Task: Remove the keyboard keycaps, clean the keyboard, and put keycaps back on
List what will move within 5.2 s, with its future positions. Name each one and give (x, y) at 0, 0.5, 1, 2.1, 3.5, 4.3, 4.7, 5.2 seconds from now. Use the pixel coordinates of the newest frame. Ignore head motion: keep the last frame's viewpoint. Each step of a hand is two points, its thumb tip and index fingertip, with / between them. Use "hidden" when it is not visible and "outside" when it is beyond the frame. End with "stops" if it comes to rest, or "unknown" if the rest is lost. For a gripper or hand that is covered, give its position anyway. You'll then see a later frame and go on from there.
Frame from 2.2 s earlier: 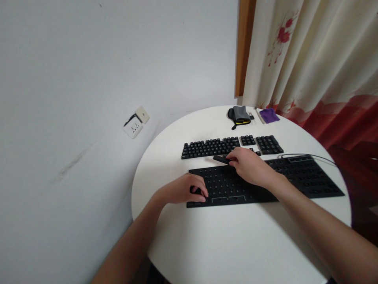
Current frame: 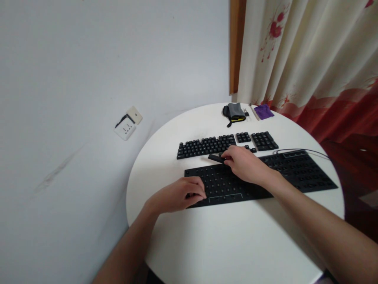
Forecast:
black spacebar keycap: (219, 159) (219, 159) (219, 159) (217, 162) (226, 194) (226, 197) stops
left hand: (202, 198)/(207, 203) (201, 204)/(205, 200) (201, 204)/(202, 202) (203, 205)/(203, 202) (213, 196)/(216, 195) (214, 202)/(213, 198) (216, 198)/(214, 195) (217, 197)/(214, 190)
right hand: (226, 161)/(222, 161) (225, 161)/(222, 161) (226, 161)/(222, 161) (224, 163)/(220, 163) (232, 196)/(225, 193) (237, 200)/(234, 192) (237, 200)/(235, 190) (239, 196)/(239, 186)

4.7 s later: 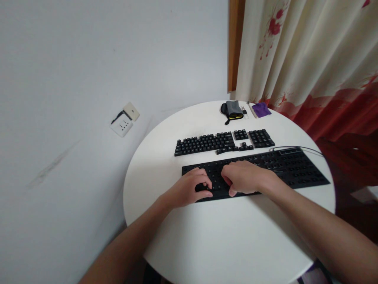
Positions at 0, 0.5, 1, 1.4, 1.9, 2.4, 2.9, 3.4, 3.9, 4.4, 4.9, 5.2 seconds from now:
black keyboard base: (254, 174) (254, 174) (254, 174) (251, 174) (239, 181) (234, 182) (231, 182) stops
black spacebar keycap: (223, 194) (223, 194) (202, 202) stops
small black keycap: (219, 152) (219, 152) (219, 152) (219, 152) (219, 152) (219, 152) (218, 152) (218, 156) (217, 159) (229, 196) (226, 195) (226, 196)
left hand: (213, 194)/(211, 191) (214, 193)/(211, 187) (215, 202)/(218, 169) (211, 202)/(214, 165) (196, 199)/(200, 164) (194, 193)/(197, 166) (218, 154)/(219, 149) (218, 158)/(220, 159) (216, 159)/(218, 159) (227, 199)/(234, 198) (225, 197)/(230, 198) (223, 197)/(230, 197)
right hand: (234, 196)/(232, 186) (235, 192)/(236, 182) (236, 193)/(236, 182) (233, 193)/(234, 184) (217, 199)/(219, 189) (212, 202)/(214, 192) (227, 149)/(224, 148) (225, 154)/(224, 155) (225, 156)/(225, 157) stops

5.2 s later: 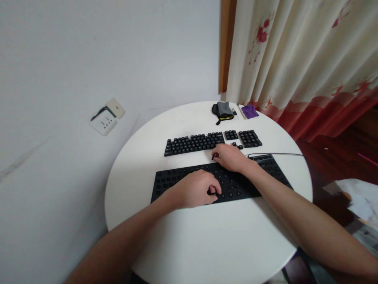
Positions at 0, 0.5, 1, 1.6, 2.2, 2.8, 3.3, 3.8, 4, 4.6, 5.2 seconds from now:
small black keycap: (213, 157) (216, 165) (222, 192) (221, 196) stops
left hand: (214, 197)/(221, 197) (217, 196)/(222, 197) (219, 200)/(218, 196) (217, 200)/(217, 194) (218, 200)/(213, 194) (217, 200)/(214, 194) (216, 198)/(213, 194) (220, 195)/(215, 193) (219, 199)/(213, 193) (214, 166)/(210, 174) (207, 160)/(207, 164)
right hand: (216, 158)/(213, 158) (220, 167)/(215, 167) (230, 193)/(222, 197) (228, 195)/(227, 195) (227, 202)/(226, 190) (227, 202)/(221, 188) (227, 201)/(225, 189) (226, 201)/(226, 191) (225, 199)/(226, 189) (230, 152)/(223, 149) (221, 161)/(218, 161)

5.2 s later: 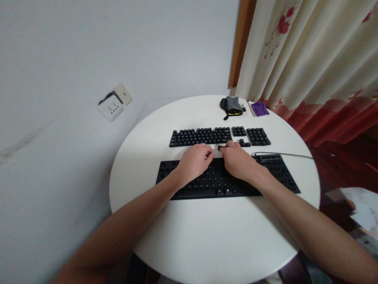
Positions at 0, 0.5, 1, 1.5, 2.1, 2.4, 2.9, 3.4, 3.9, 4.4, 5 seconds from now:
small black keycap: (220, 148) (213, 153) (213, 151) (221, 159) (233, 172) (239, 187) (237, 189) stops
small black keycap: hidden (223, 149) (225, 148) (226, 146) (225, 147) (225, 147) (224, 148) (227, 141) (245, 188) stops
left hand: (212, 154)/(212, 158) (209, 152)/(218, 153) (212, 152)/(216, 153) (222, 162)/(232, 151) (234, 176)/(239, 171) (239, 192)/(245, 185) (235, 193)/(241, 188) stops
right hand: (226, 156)/(222, 156) (225, 150)/(222, 148) (225, 149)/(224, 149) (226, 149)/(223, 147) (225, 150)/(223, 147) (225, 150)/(222, 146) (225, 151)/(222, 148) (228, 145)/(224, 139) (248, 191)/(245, 186) (246, 193)/(242, 191) (246, 190)/(243, 188)

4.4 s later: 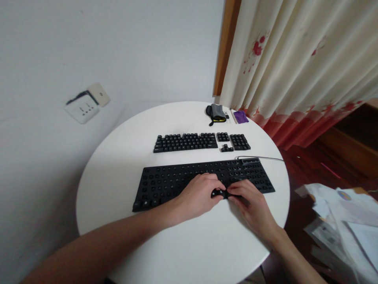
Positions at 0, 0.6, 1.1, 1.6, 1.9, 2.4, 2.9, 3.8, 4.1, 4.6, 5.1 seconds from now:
small black keycap: (223, 193) (222, 194) (221, 194) (221, 196) (222, 195) (229, 193) (230, 194) (226, 197) stops
small black keycap: (228, 192) (230, 194) (229, 194) (227, 195) (228, 194) (240, 194) (241, 194) (234, 195) stops
left hand: (222, 196)/(227, 192) (224, 196)/(228, 191) (223, 196)/(228, 192) (223, 196)/(227, 194) (223, 196)/(227, 193) (223, 193)/(227, 190) (223, 196)/(228, 191) (220, 201)/(227, 189) (209, 179)/(223, 184) (212, 183)/(226, 189) (220, 190)/(230, 189)
right hand: (231, 196)/(227, 195) (231, 194)/(229, 191) (233, 193)/(231, 190) (231, 196)/(226, 196) (232, 194)/(228, 199) (237, 192)/(231, 193) (236, 191)/(231, 193) (229, 200)/(221, 196) (240, 191)/(233, 187) (249, 183)/(242, 183) (249, 184)/(242, 183)

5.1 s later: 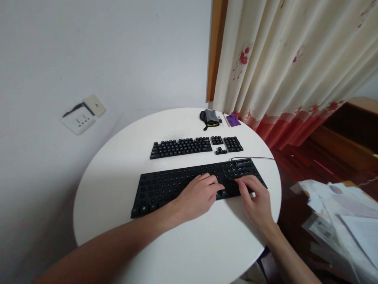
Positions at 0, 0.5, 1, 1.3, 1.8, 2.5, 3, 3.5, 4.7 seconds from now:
black arrow keycap: (217, 152) (217, 152) (216, 153) (217, 153) (202, 162) (201, 165) (201, 164) (203, 164) (233, 192)
black arrow keycap: (221, 152) hidden hidden hidden (206, 163) (206, 164) (210, 158) (208, 163) (237, 191)
left hand: (216, 191)/(225, 190) (208, 178)/(215, 179) (201, 167)/(207, 169) (201, 167)/(207, 169) (199, 166)/(204, 164) (199, 167)/(204, 165) (203, 167)/(206, 164) (205, 166)/(207, 162) (234, 194)/(235, 192)
right hand: (242, 184)/(236, 183) (219, 157)/(217, 152) (213, 160)/(214, 153) (212, 161)/(215, 154) (205, 167)/(203, 160) (206, 167)/(204, 167) (211, 160)/(208, 158) (209, 166)/(207, 161) (239, 192)/(237, 190)

